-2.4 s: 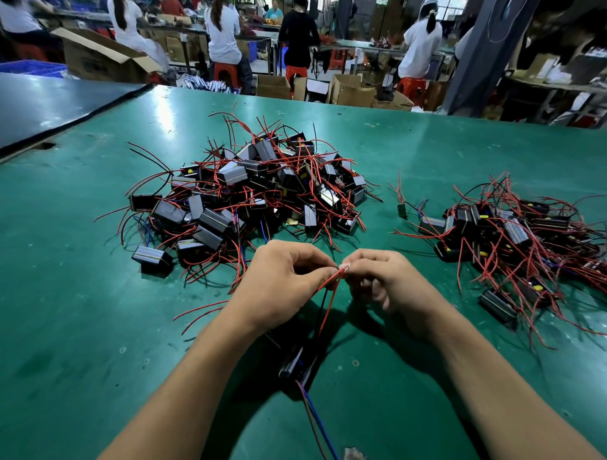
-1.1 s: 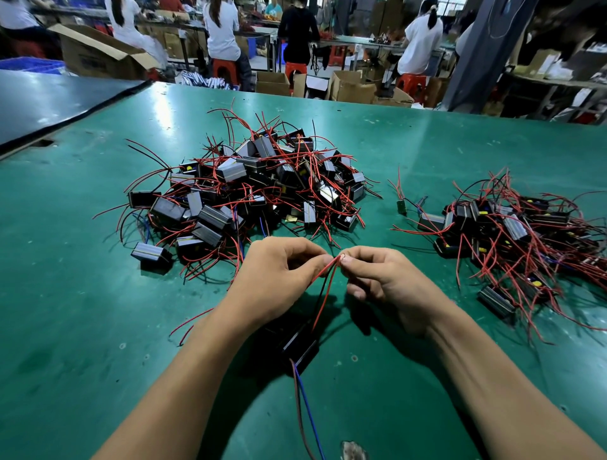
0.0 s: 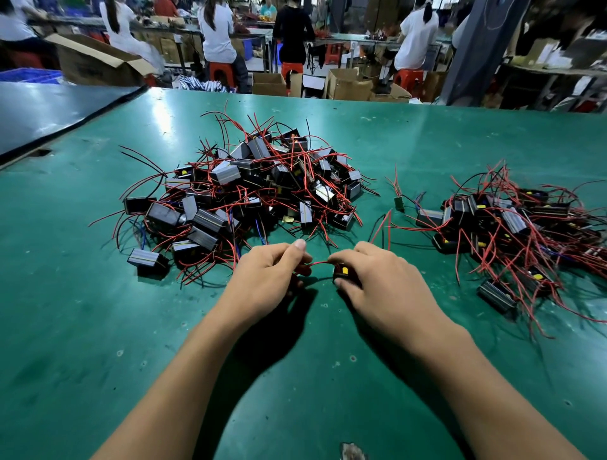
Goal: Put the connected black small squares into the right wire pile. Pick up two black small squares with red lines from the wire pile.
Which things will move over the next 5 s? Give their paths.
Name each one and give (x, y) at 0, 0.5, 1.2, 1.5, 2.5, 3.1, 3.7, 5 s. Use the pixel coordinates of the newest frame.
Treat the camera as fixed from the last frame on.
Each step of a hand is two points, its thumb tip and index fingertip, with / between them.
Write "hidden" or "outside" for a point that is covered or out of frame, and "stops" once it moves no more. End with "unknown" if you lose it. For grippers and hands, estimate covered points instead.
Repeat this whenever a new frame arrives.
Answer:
small black box with red wires: (346, 273) (416, 250) (433, 253) stops
small black box with red wires: (323, 194) (323, 194) (323, 194) (323, 194) (324, 187) (348, 132) (364, 207) (287, 267)
left hand: (301, 239)/(312, 261) (299, 244)/(310, 260) (302, 245)/(311, 263) (299, 246)/(309, 265) (284, 243)/(291, 261) (286, 244)/(293, 264) (288, 246)/(296, 264) (290, 246)/(291, 246)
right hand: (334, 273)/(328, 251) (406, 253)/(405, 242) (371, 250)/(381, 257) (403, 242)/(412, 259) (324, 192)/(334, 189) (340, 128)/(354, 125) (357, 193)/(359, 198) (353, 202)/(358, 191)

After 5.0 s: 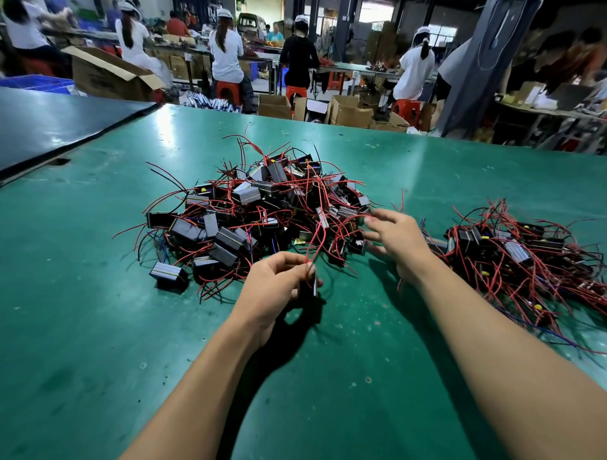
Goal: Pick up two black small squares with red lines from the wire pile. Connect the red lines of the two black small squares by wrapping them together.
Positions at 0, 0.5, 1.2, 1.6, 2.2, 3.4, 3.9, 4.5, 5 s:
small black box with red wires: (307, 286) (303, 285) (300, 280) (299, 282) (309, 298) (322, 299) (322, 295) (322, 292) hidden
small black box with red wires: (336, 254) (335, 260) (351, 230) (341, 270) (390, 321) (378, 323) (396, 297) (404, 311) (399, 311)
left hand: (310, 267)/(311, 266) (302, 267)/(301, 267) (304, 265)/(300, 262) (302, 265)/(300, 263) (322, 275)/(316, 281) (310, 281)/(298, 276) (311, 294)/(329, 287) (340, 282)/(337, 265) (342, 269)/(338, 253)
right hand: (365, 226)/(370, 216) (322, 251)/(336, 247) (357, 217)/(362, 219) (325, 256)/(342, 258) (358, 298)/(378, 308) (359, 313)/(375, 309) (370, 299)/(382, 297) (377, 291)/(406, 306) (367, 283)/(366, 270)

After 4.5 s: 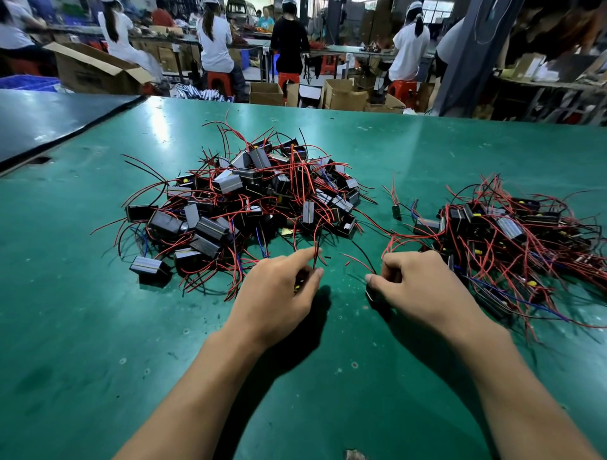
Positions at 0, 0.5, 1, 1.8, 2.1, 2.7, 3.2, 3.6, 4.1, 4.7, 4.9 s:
small black box with red wires: (376, 292) (368, 296) hidden hidden hidden hidden (342, 289) (341, 287) (341, 287) (346, 291) (343, 291)
left hand: (323, 268)/(321, 250) (325, 254)/(322, 238) (330, 267)/(323, 264) (328, 263)/(322, 254) (321, 261)/(321, 256) (323, 256)/(325, 248) (322, 259)/(321, 249) (317, 260)/(328, 242) (320, 256)/(328, 248) (322, 252)/(325, 253) (325, 254)/(327, 251)
right hand: (365, 275)/(393, 289) (352, 267)/(351, 254) (363, 262)/(361, 254) (357, 256)/(360, 253) (347, 262)/(353, 261) (341, 273)/(337, 263) (340, 267)/(341, 263) (337, 267)/(335, 266) (340, 266)/(337, 269) (339, 255)/(344, 249) (331, 256)/(333, 236)

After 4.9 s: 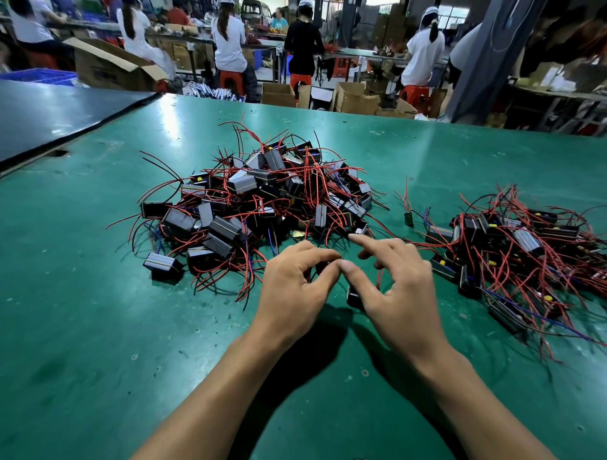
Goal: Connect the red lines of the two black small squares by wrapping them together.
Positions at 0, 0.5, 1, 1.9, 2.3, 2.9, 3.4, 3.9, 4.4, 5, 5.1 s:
left hand: (338, 259)/(340, 256) (346, 266)/(348, 259) (343, 265)/(345, 261) (345, 268)/(347, 264) (342, 267)/(344, 266) (342, 266)/(342, 262) (340, 264)/(341, 260) (340, 264)/(342, 262) (328, 248)/(317, 223) (327, 255)/(332, 250) (328, 258)/(334, 253)
right hand: (345, 262)/(347, 242) (352, 263)/(354, 270) (353, 270)/(356, 265) (353, 263)/(359, 278) (350, 274)/(349, 255) (355, 269)/(354, 260) (362, 271)/(350, 257) (351, 269)/(353, 264) (358, 260)/(354, 258) (344, 261)/(339, 259) (343, 260)/(335, 265)

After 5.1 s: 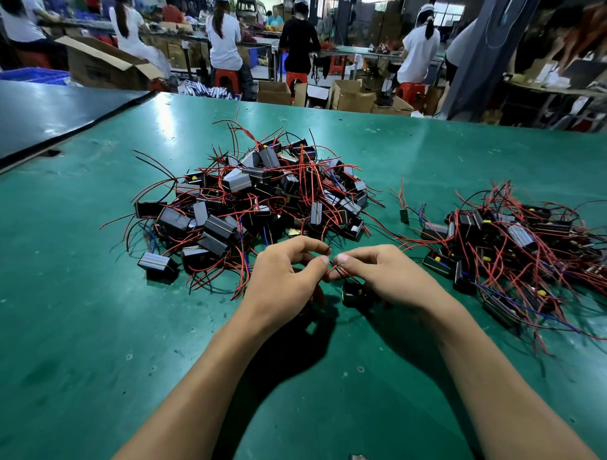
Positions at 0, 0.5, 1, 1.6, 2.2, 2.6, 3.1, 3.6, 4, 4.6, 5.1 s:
small black box with red wires: (357, 294) (354, 301) (353, 303) (353, 307) (365, 316) (369, 319) (370, 320) (371, 322) (370, 322) (366, 317) (365, 321)
left hand: (324, 256)/(330, 251) (315, 250)/(319, 238) (319, 252)/(332, 247) (329, 253)/(331, 253) (334, 261)/(337, 258) (337, 264)/(339, 259) (340, 267)/(343, 261) (344, 271)/(345, 266) (343, 265)/(347, 265) (335, 262)/(339, 263) (336, 264)/(342, 266)
right hand: (338, 257)/(331, 263) (339, 263)/(328, 270) (337, 270)/(326, 273) (337, 271)/(328, 277) (346, 260)/(339, 241) (347, 262)/(342, 254) (346, 258)/(347, 257) (346, 259)/(348, 263) (347, 258)/(349, 265) (349, 259)/(343, 244) (348, 263)/(342, 252)

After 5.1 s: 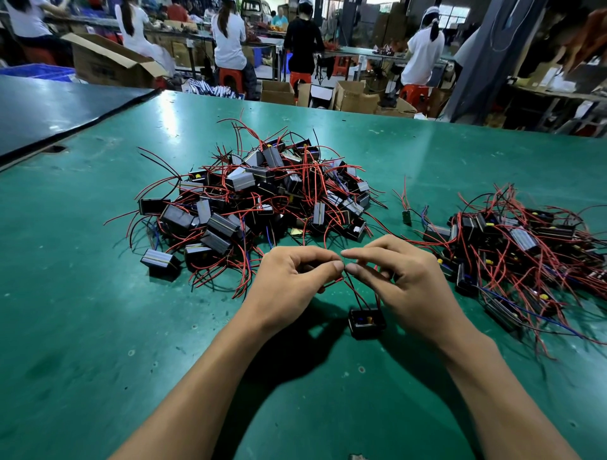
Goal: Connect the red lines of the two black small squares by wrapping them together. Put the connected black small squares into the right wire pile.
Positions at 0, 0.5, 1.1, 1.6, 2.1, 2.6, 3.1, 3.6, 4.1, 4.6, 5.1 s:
small black box with red wires: hidden hidden hidden hidden hidden (328, 291) (364, 274) (392, 271) (431, 263) (433, 277) (433, 277)
small black box with red wires: (366, 322) (368, 322) (369, 327) (373, 329) (370, 327) (369, 315) hidden hidden hidden (489, 316) (489, 316)
left hand: (338, 265)/(344, 266) (337, 264)/(343, 266) (338, 267)/(342, 270) (339, 270)/(343, 271) (338, 267)/(343, 269) (302, 242)/(304, 236) (315, 269)/(318, 262) (298, 258)/(301, 252) (298, 261)/(303, 257) (298, 254)/(304, 252) (294, 246)/(300, 244)
right hand: (350, 263)/(344, 252) (347, 260)/(348, 273) (348, 264)/(348, 264) (351, 263)/(352, 261) (351, 263)/(351, 261) (387, 247)/(390, 248) (374, 251)/(373, 232) (384, 271)/(388, 254) (416, 264)/(427, 241) (322, 220)/(333, 210) (319, 202)/(326, 201)

